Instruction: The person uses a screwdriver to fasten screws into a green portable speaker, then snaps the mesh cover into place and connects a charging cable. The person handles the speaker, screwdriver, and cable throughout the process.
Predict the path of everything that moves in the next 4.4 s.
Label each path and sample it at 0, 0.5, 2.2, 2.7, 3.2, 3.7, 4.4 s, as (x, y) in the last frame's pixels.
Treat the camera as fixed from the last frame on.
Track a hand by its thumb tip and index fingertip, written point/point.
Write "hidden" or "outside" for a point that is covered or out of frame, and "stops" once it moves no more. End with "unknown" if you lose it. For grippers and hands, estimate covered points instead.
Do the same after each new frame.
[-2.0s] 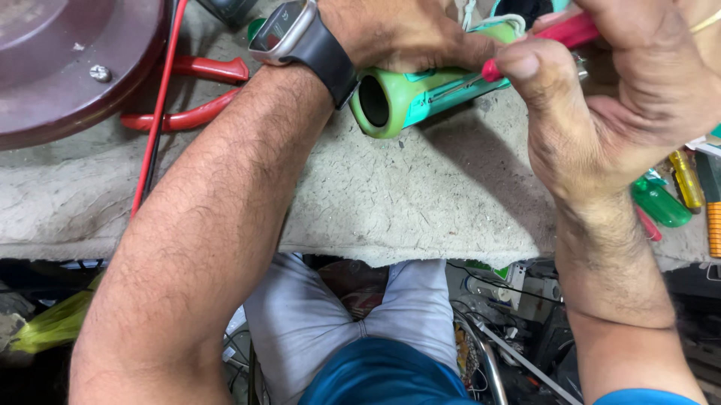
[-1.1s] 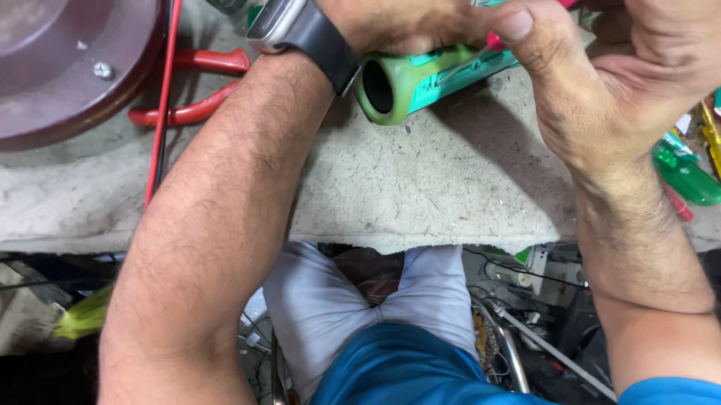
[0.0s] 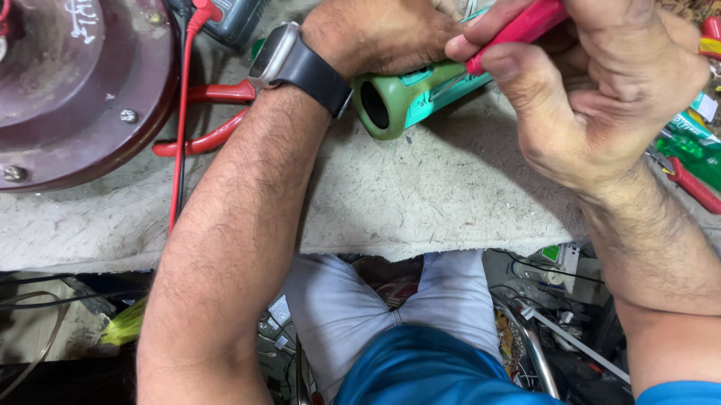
green portable speaker: (437, 83) (430, 85) (459, 102) (451, 103) (445, 109) (439, 110) (460, 70)
small pink-handled screwdriver: (496, 47) (492, 51) (500, 139) (474, 141) (465, 142) (457, 142) (580, 119)
left hand: (471, 47)/(467, 29) (470, 49)/(461, 36) (516, 64)/(482, 52) (513, 73)/(477, 59) (501, 81)/(491, 65) (503, 72)/(458, 58) (491, 121)/(469, 61)
right hand: (493, 64)/(538, 13) (472, 73)/(533, 14) (524, 156)/(468, 123) (508, 171)/(487, 129) (496, 179)/(476, 136) (473, 160)/(460, 145) (570, 117)/(579, 83)

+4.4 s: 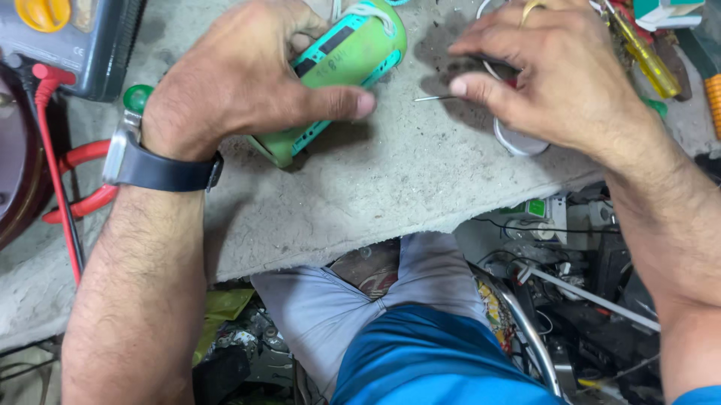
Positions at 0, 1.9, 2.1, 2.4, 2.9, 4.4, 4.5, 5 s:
green portable speaker: (329, 74) (317, 52) (321, 77) (322, 76) (326, 81) (338, 89) (338, 88) (332, 87)
left hand: (368, 118)/(342, 62) (345, 70)/(303, 16) (363, 78)/outside (352, 23)/outside (352, 33)/outside (363, 39)/outside (363, 42)/outside (371, 84)/(374, 22)
right hand: (464, 92)/(464, 56) (447, 118)/(451, 97) (456, 14)/(461, 2) (438, 20)/(434, 9) (437, 5)/(441, 0) (395, 43)/(397, 33) (396, 46)/(398, 35) (473, 83)/(475, 56)

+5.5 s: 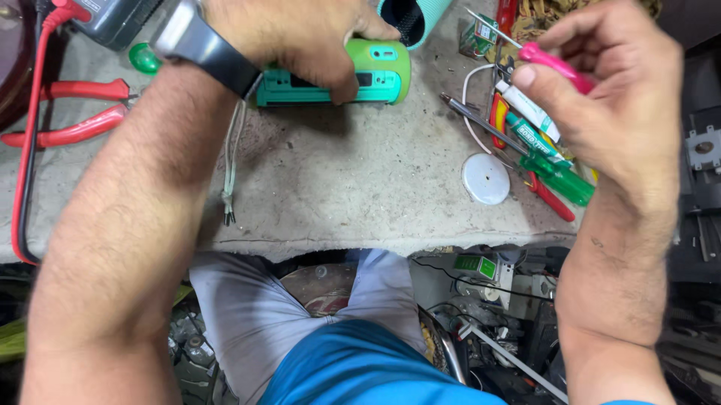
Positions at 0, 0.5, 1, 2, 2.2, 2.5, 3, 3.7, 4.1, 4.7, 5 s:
green portable speaker: (327, 77) (369, 83) (377, 82) (372, 84) (376, 84) (377, 84) (370, 84) stops
small pink-handled screwdriver: (534, 54) (463, 11) (435, 24) (427, 36) (430, 36) (437, 39) (428, 41) (425, 38) (417, 41) (427, 48) (430, 47)
left hand: (340, 102)/(391, 36) (382, 116)/(373, 54) (388, 116)/(366, 63) (364, 120)/(391, 48) (356, 111)/(385, 53) (362, 114)/(386, 50) (357, 122)/(382, 57) (355, 121)/(387, 50) (352, 121)/(383, 53) stops
right hand: (525, 76)/(548, 57) (468, 10)/outside (439, 34)/outside (432, 34)/outside (440, 23)/outside (422, 29)/outside (427, 39)/(441, 3) (413, 41)/(426, 29) (402, 44)/(421, 35) (425, 44)/(437, 28) (434, 35)/(445, 13)

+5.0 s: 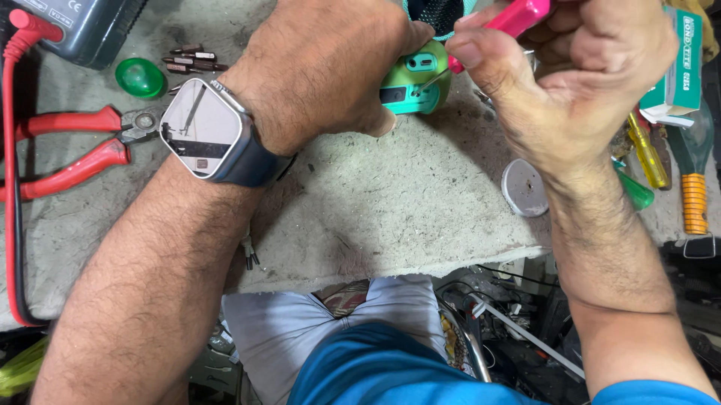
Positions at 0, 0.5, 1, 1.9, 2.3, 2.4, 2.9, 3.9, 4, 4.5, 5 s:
green portable speaker: (397, 81) (397, 84) (397, 82) (367, 84) (368, 84) (369, 86) (400, 79) (364, 83) (368, 79) (366, 81) (374, 81)
small pink-handled screwdriver: (480, 45) (496, 55) (479, 46) (488, 86) (492, 100) (499, 102) (537, 110) (480, 118) (480, 118) hidden hidden
left hand: (375, 120)/(418, 46) (373, 124)/(410, 54) (374, 129)/(408, 54) (393, 108)/(404, 68) (408, 80)/(418, 62) (412, 80)/(421, 66) (405, 124)/(378, 53) (408, 40)/(359, 20) (410, 39)/(362, 16) (419, 26)/outside (429, 24)/outside
right hand: (493, 37)/(508, 7) (483, 46)/(529, 4) (483, 68)/(515, 39) (506, 107)/(456, 80) (512, 136)/(475, 99) (467, 133)/(457, 114) (489, 126)/(518, 97) (499, 34)/(502, 28) (511, 25)/(510, 20) (346, 99)/(353, 97) (359, 100)/(336, 98)

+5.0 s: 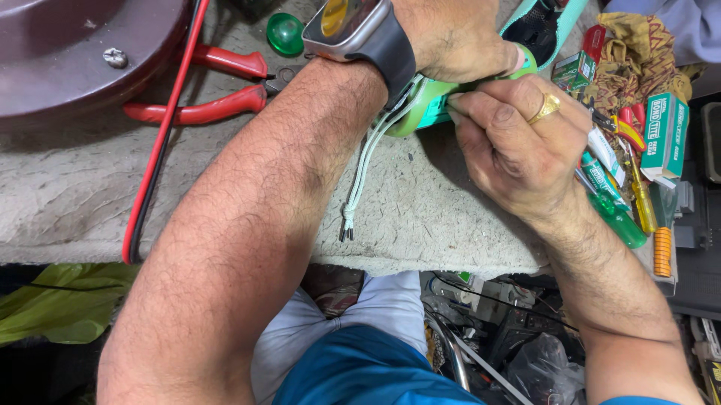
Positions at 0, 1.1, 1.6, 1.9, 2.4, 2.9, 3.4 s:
small pink-handled screwdriver: hidden (531, 150) (554, 135) (646, 105) (524, 40) (520, 41) (519, 44)
left hand: (516, 58)/(484, 21) (510, 53)/(465, 45) (505, 53)/(453, 49) (512, 57)/(458, 33) (493, 47)/(456, 33) (496, 54)/(457, 32) (510, 94)/(452, 43)
right hand: (467, 106)/(464, 99) (529, 144)/(547, 127) (561, 148)/(580, 147) (675, 95)/(671, 82) (591, 29)/(576, 28) (574, 34)/(563, 26) (530, 48)/(559, 19)

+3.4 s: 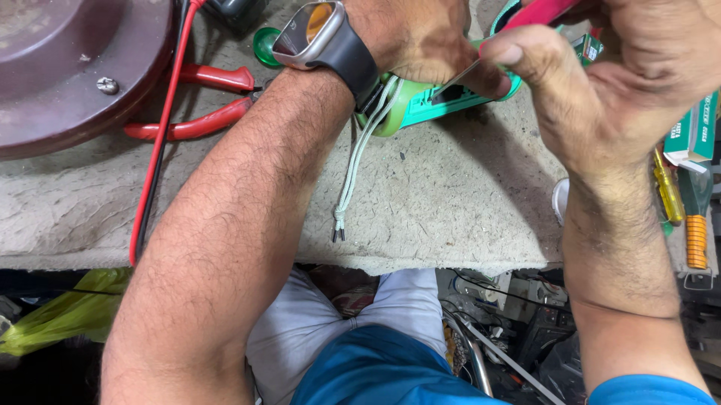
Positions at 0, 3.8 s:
small pink-handled screwdriver: (501, 36) (473, 36)
right hand: (506, 41)/(535, 8) (533, 51)/(544, 6)

